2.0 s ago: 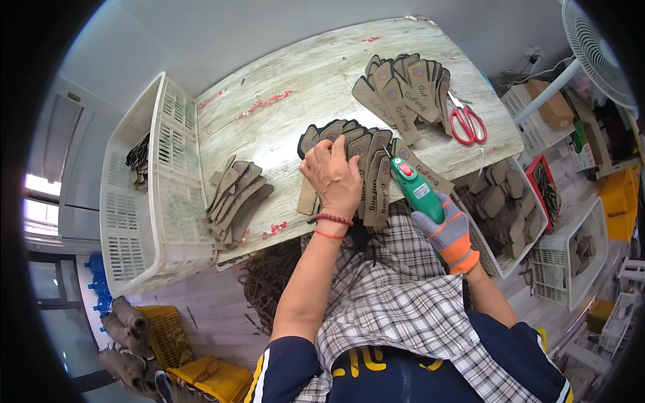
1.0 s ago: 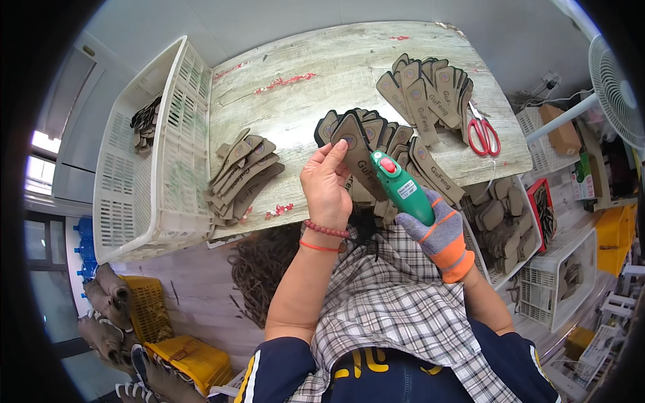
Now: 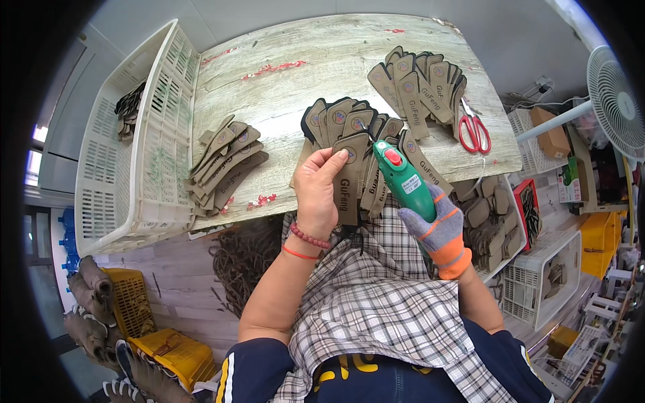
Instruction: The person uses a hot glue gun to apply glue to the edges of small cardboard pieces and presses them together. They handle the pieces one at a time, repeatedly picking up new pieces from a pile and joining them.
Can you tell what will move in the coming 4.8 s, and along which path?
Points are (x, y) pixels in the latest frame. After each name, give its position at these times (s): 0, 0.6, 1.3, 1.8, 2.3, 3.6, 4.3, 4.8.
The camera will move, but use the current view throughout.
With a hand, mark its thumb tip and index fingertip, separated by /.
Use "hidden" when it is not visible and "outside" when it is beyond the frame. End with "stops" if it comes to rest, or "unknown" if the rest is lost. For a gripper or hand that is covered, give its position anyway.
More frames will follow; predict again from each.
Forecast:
green electric cutter: (405, 181) (406, 190) (393, 199) (421, 181) (417, 175) (414, 173) (413, 186) (404, 191)
brown GuFeng piece: (348, 176) (333, 167) (325, 176) (217, 163) stops
brown GuFeng piece: hidden (348, 146) (348, 146) (348, 146) (358, 134) (366, 162) (342, 159) (337, 163)
left hand: (342, 153)/(344, 151) (333, 147)/(335, 145) (335, 172)/(333, 169) (316, 131)/(301, 130) (350, 125)/(338, 124) (355, 146)/(357, 142) (337, 141)/(339, 139) (343, 162)/(340, 161)
right hand: (399, 214)/(415, 184) (403, 224)/(418, 188) (394, 234)/(402, 191) (418, 209)/(429, 189) (411, 204)/(425, 184) (406, 205)/(423, 177) (411, 221)/(424, 179) (405, 227)/(415, 185)

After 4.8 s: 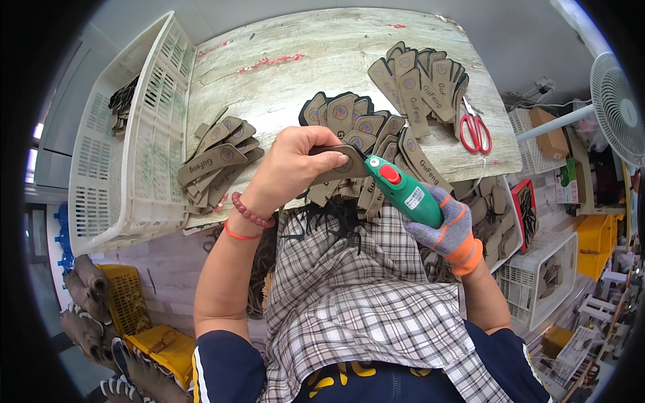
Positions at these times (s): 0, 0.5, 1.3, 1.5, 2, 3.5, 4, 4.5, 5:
green electric cutter: (405, 192) (422, 178) (392, 177) (398, 173) (406, 168) (399, 196) (418, 182) (406, 172) (397, 168)
brown GuFeng piece: (338, 163) (275, 157) (246, 170) stops
brown GuFeng piece: hidden (342, 166) (340, 129) (354, 131) (374, 166) (331, 165) (234, 153) (222, 160) (222, 160)
brown GuFeng piece: hidden hidden hidden hidden (344, 127) (344, 127) (344, 127) (345, 119) (363, 130)
left hand: (342, 161)/(339, 160) (302, 144)/(289, 134) (324, 118)/(325, 118) (341, 121)/(343, 123) (359, 147)/(362, 147) (334, 162)/(333, 161) (274, 136)/(263, 116) (334, 120)/(327, 113) (341, 121)/(338, 123)
right hand: (405, 229)/(416, 186) (418, 211)/(431, 184) (387, 211)/(404, 182) (392, 208)/(408, 179) (396, 202)/(416, 173) (402, 233)/(410, 190) (415, 215)/(426, 186) (401, 204)/(414, 180) (390, 201)/(406, 173)

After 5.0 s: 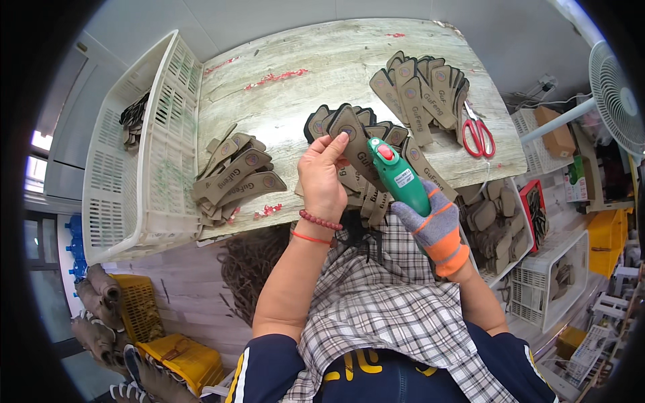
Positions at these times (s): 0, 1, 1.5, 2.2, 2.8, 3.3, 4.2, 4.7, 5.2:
green electric cutter: (399, 177) (408, 180) (409, 182) (408, 184) (409, 187) (409, 199) (405, 191) (391, 202) (393, 192)
brown GuFeng piece: (356, 146) (346, 167) (342, 162) (340, 163) (343, 163) (335, 163) (280, 129) (307, 144) (302, 154)
left hand: (343, 134)/(340, 136) (341, 146)/(345, 141) (337, 146)/(339, 141) (335, 146)/(338, 142) (339, 149)/(342, 144) (336, 155)/(337, 154) (253, 146)/(252, 141) (331, 160)/(322, 153) (317, 164)/(308, 155)
right hand: (393, 209)/(409, 182) (401, 213)/(419, 183) (403, 216)/(419, 186) (403, 219)/(417, 189) (405, 221)/(417, 192) (409, 232)/(418, 196) (401, 226)/(415, 194) (387, 234)/(404, 202) (391, 226)/(408, 195)

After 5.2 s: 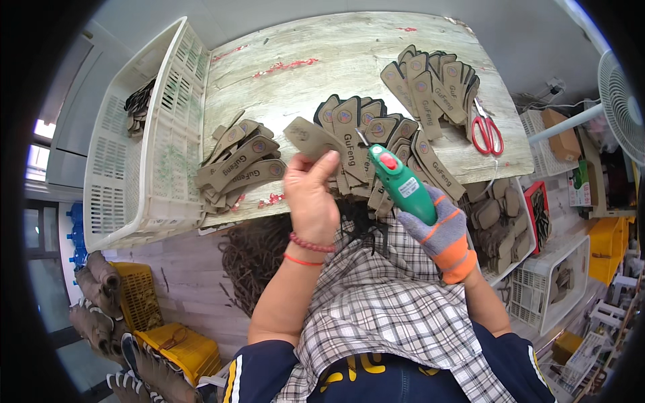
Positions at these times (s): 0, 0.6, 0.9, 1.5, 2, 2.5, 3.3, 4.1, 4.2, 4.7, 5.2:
green electric cutter: (403, 184) (420, 183) (408, 175) (415, 171) (422, 168) (421, 175) (417, 192) (415, 185) (406, 186) (395, 188) (400, 186)
brown GuFeng piece: (313, 140) (228, 156) stops
brown GuFeng piece: (349, 141) (349, 133) (345, 129) (373, 137) (378, 168) (355, 155) (348, 152) (263, 122) (275, 143) (312, 136) (329, 133)
left hand: (326, 152)/(318, 142) (344, 131)/(328, 123) (337, 116)/(342, 112) (362, 127)/(358, 124) (369, 149)/(367, 144) (353, 137)/(356, 132) (349, 148)/(347, 147) (262, 142)/(260, 136) (288, 155)/(285, 149) (335, 148)/(328, 142) (346, 154)/(344, 148)
right hand: (399, 218)/(417, 188) (414, 214)/(428, 190) (403, 206)/(419, 180) (407, 204)/(422, 180) (413, 202)/(429, 175) (415, 210)/(432, 178) (417, 227)/(427, 189) (410, 219)/(426, 185) (403, 221)/(419, 188) (393, 221)/(410, 191) (396, 221)/(414, 189)

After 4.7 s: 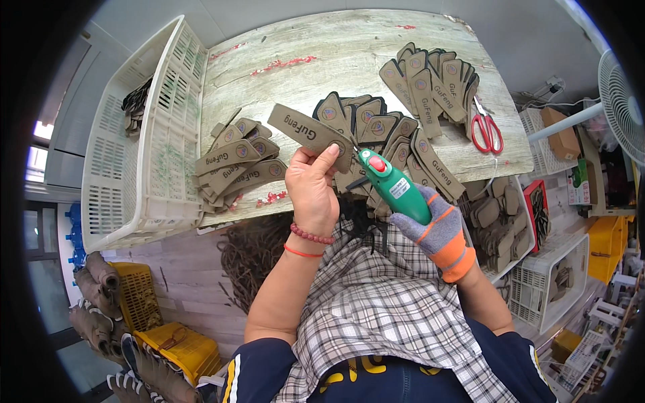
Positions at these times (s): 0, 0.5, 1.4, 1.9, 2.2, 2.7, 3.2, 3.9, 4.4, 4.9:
green electric cutter: (394, 186) (399, 184) (397, 188) (400, 189) (401, 190) (404, 181) (415, 179) (394, 170) (402, 167) (409, 163)
brown GuFeng piece: (310, 135) (328, 132) (304, 146) (305, 147) (306, 147) (280, 157) (240, 169) stops
brown GuFeng piece: (333, 115) (333, 115) (333, 115) (333, 115) (333, 115) (333, 115) (337, 129) (334, 126) (358, 136) (366, 163)
left hand: (334, 146)/(327, 140) (345, 153)/(343, 146) (336, 143)/(328, 142) (337, 143)/(329, 144) (340, 144)/(333, 142) (310, 154)/(305, 148) (335, 126)/(311, 120) (314, 113)/(310, 107) (344, 125)/(340, 119) (355, 137)/(351, 129)
right hand: (392, 220)/(410, 189) (395, 220)/(414, 187) (392, 222)/(410, 190) (396, 224)/(415, 190) (397, 223)/(414, 190) (399, 215)/(417, 184) (411, 210)/(424, 186) (389, 202)/(407, 171) (396, 199)/(412, 171) (402, 198)/(420, 169)

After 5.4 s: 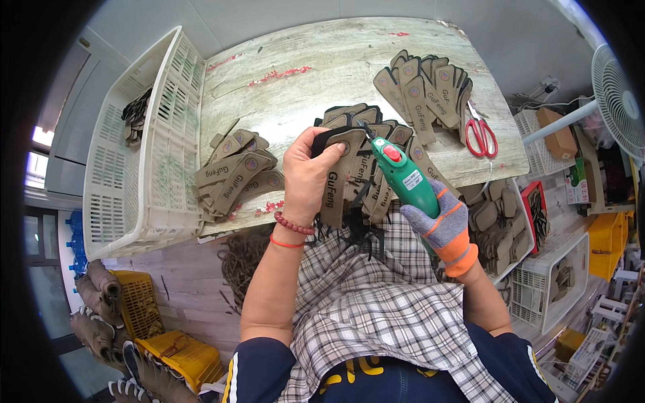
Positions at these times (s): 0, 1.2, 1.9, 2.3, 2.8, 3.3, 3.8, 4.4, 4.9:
green electric cutter: (406, 177) (400, 201) (389, 190) (405, 173) (401, 186) (395, 196) (396, 194) (410, 186) (404, 182)
brown GuFeng piece: (338, 171) (330, 169) (332, 171) (287, 153) (330, 152) (311, 139) (331, 147) (229, 174) (229, 174)
left hand: (341, 145)/(339, 136) (334, 168)/(329, 136) (342, 179)/(334, 120) (291, 129)/(281, 111) (322, 163)/(320, 157) (330, 151)/(324, 147) (345, 163)/(340, 155) (292, 152)/(283, 149) (335, 142)/(325, 133)
right hand: (401, 213)/(417, 180) (403, 234)/(411, 199) (391, 223)/(399, 193) (401, 206)/(415, 179) (394, 221)/(412, 190) (390, 229)/(408, 198) (392, 227)/(409, 194) (406, 218)/(420, 192) (400, 213)/(413, 188)

